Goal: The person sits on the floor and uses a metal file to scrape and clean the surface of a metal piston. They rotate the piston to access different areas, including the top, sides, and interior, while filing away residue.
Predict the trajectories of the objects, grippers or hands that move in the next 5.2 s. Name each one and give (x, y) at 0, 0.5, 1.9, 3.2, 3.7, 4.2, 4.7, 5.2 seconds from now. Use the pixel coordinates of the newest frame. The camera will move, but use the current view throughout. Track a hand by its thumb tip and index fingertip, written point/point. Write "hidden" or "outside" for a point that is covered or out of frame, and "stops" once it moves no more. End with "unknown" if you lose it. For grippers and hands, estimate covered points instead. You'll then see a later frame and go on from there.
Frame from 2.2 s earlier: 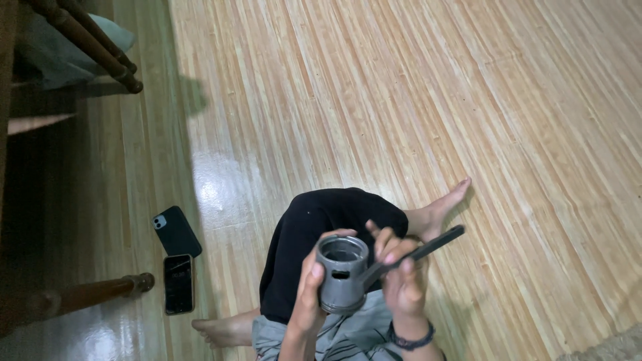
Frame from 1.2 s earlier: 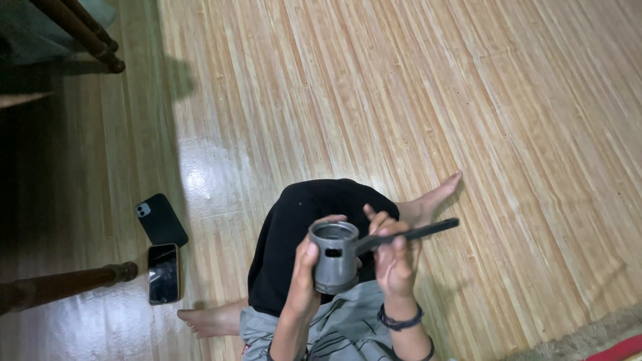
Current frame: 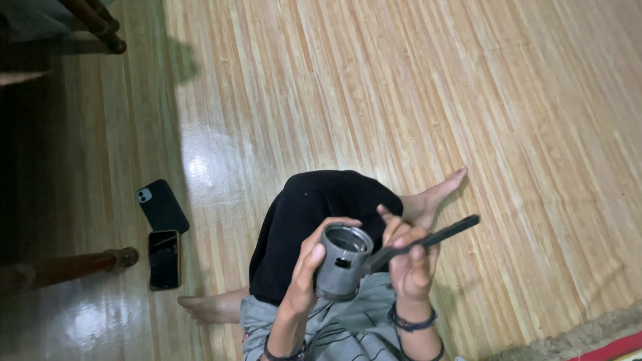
gray metal piston: (342, 262) (335, 262) (347, 249) (350, 251) (348, 249) (338, 261) (339, 246) (333, 251)
black file with bent tip: (421, 243) (418, 253) (437, 244) (427, 264) (432, 254) (437, 225) (424, 244) (423, 242)
left hand: (323, 241)/(358, 225) (313, 246)/(354, 227) (335, 251)/(347, 209) (327, 252)/(352, 213) (332, 262)/(345, 211) (309, 248)/(352, 220) (336, 256)/(339, 204) (316, 254)/(339, 213)
right hand: (412, 248)/(394, 247) (410, 256)/(394, 255) (427, 248)/(412, 247) (414, 265)/(396, 264) (428, 263)/(411, 262) (428, 229)/(414, 224) (416, 246)/(399, 248) (415, 247)/(399, 243)

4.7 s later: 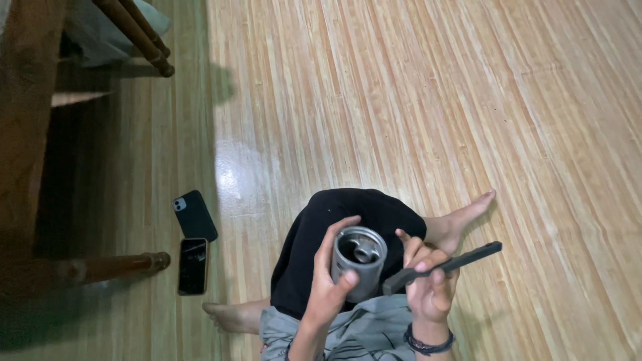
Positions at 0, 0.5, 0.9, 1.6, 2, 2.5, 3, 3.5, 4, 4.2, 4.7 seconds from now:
gray metal piston: (358, 263) (352, 267) (343, 263) (349, 264) (347, 263) (347, 256) (344, 254) (350, 258) (348, 260) (334, 251) (341, 251)
black file with bent tip: (443, 266) (443, 264) (433, 264) (437, 269) (426, 271) (418, 271) (420, 268) (420, 259) (420, 255) (403, 266) (410, 262)
left hand: (356, 271)/(360, 221) (336, 268)/(359, 231) (323, 259)/(345, 226) (334, 260)/(354, 229) (332, 260)/(352, 228) (326, 249)/(348, 217) (322, 249)/(345, 219) (332, 251)/(349, 223) (325, 251)/(345, 223) (314, 244)/(333, 216) (324, 245)/(345, 216)
right hand: (435, 268)/(418, 269) (434, 269)/(419, 264) (425, 268)/(410, 269) (425, 276)/(413, 273) (414, 292)/(402, 276) (412, 278)/(393, 277) (406, 274)/(389, 273) (401, 265)/(387, 264) (401, 261)/(385, 259) (389, 268)/(373, 268) (395, 266)/(380, 264)

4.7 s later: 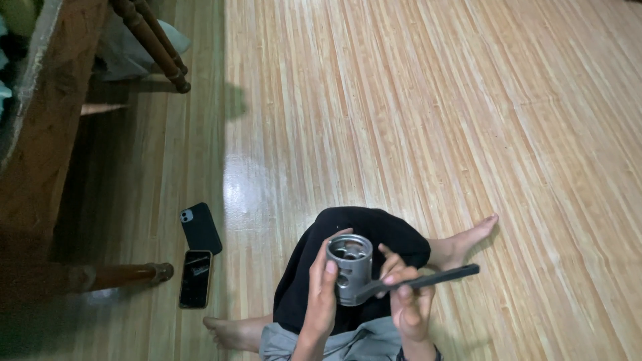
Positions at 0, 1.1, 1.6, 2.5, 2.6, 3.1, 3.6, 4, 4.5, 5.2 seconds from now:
gray metal piston: (350, 268) (361, 276) (364, 276) (359, 275) (352, 270) (351, 269) (351, 270) (353, 270) (358, 274) (380, 281)
black file with bent tip: (417, 282) (439, 275) (438, 274) (432, 276) (419, 283) (419, 285) (421, 284) (418, 286) (429, 291) (459, 305)
left hand: (335, 261)/(354, 234) (346, 269)/(361, 240) (349, 268)/(367, 241) (347, 268)/(362, 238) (339, 265)/(353, 235) (339, 265)/(353, 236) (339, 267)/(353, 237) (341, 265)/(353, 236) (345, 268)/(359, 241) (372, 288)/(370, 245)
right hand: (403, 285)/(387, 283) (424, 282)/(409, 277) (424, 278)/(409, 273) (417, 280)/(402, 277) (407, 286)/(393, 285) (408, 289)/(392, 287) (409, 288)/(394, 286) (406, 289)/(391, 287) (412, 295)/(398, 293) (439, 307)/(420, 303)

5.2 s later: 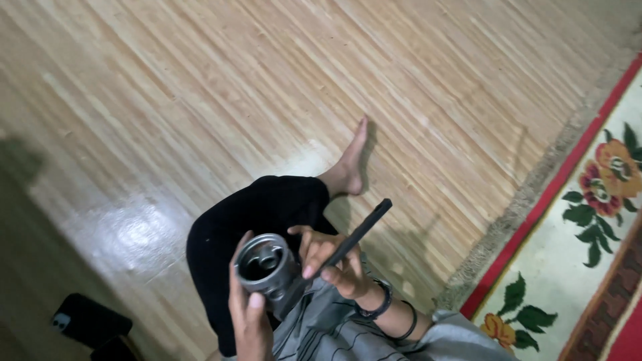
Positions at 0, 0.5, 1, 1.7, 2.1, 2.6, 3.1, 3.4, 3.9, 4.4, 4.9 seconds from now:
gray metal piston: (269, 273) (259, 295) (260, 286) (264, 294) (270, 288) (264, 290) (268, 297) (262, 299) (253, 300) (221, 274) (189, 210)
black file with bent tip: (341, 251) (338, 248) (327, 251) (341, 239) (337, 247) (343, 221) (341, 230) (331, 217) (325, 238) (331, 204) (289, 165)
left hand: (254, 296)/(248, 239) (255, 318)/(253, 265) (259, 308)/(251, 251) (252, 315)/(260, 255) (246, 309)/(255, 252) (243, 311)/(248, 253) (250, 319)/(256, 255) (242, 326)/(247, 261) (235, 327)/(242, 260) (166, 285)/(218, 234) (184, 223)/(165, 206)
right hand: (324, 267)/(310, 271) (321, 267)/(308, 272) (314, 270)/(301, 276) (332, 254)/(319, 259) (328, 258)/(313, 263) (336, 234)/(325, 227) (330, 244)/(324, 243) (324, 226)/(320, 227) (314, 249)/(312, 246) (306, 201)/(306, 186) (274, 164)/(277, 148)

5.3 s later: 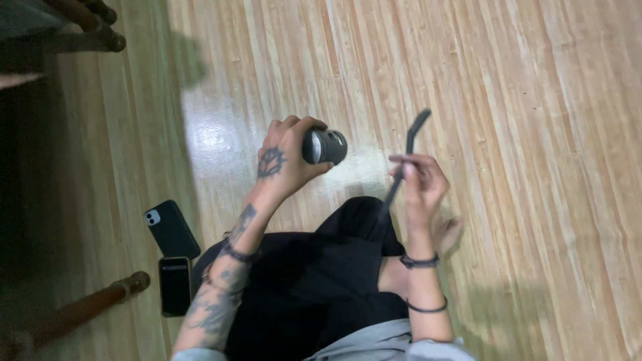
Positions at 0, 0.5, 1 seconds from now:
gray metal piston: (325, 146) (308, 156) (312, 161)
black file with bent tip: (402, 168) (338, 169) (330, 169)
left hand: (326, 173)/(321, 132) (309, 169)/(307, 147) (308, 171)/(311, 154)
right hand: (408, 162)/(402, 159) (338, 167)/(342, 161) (328, 166)/(333, 158)

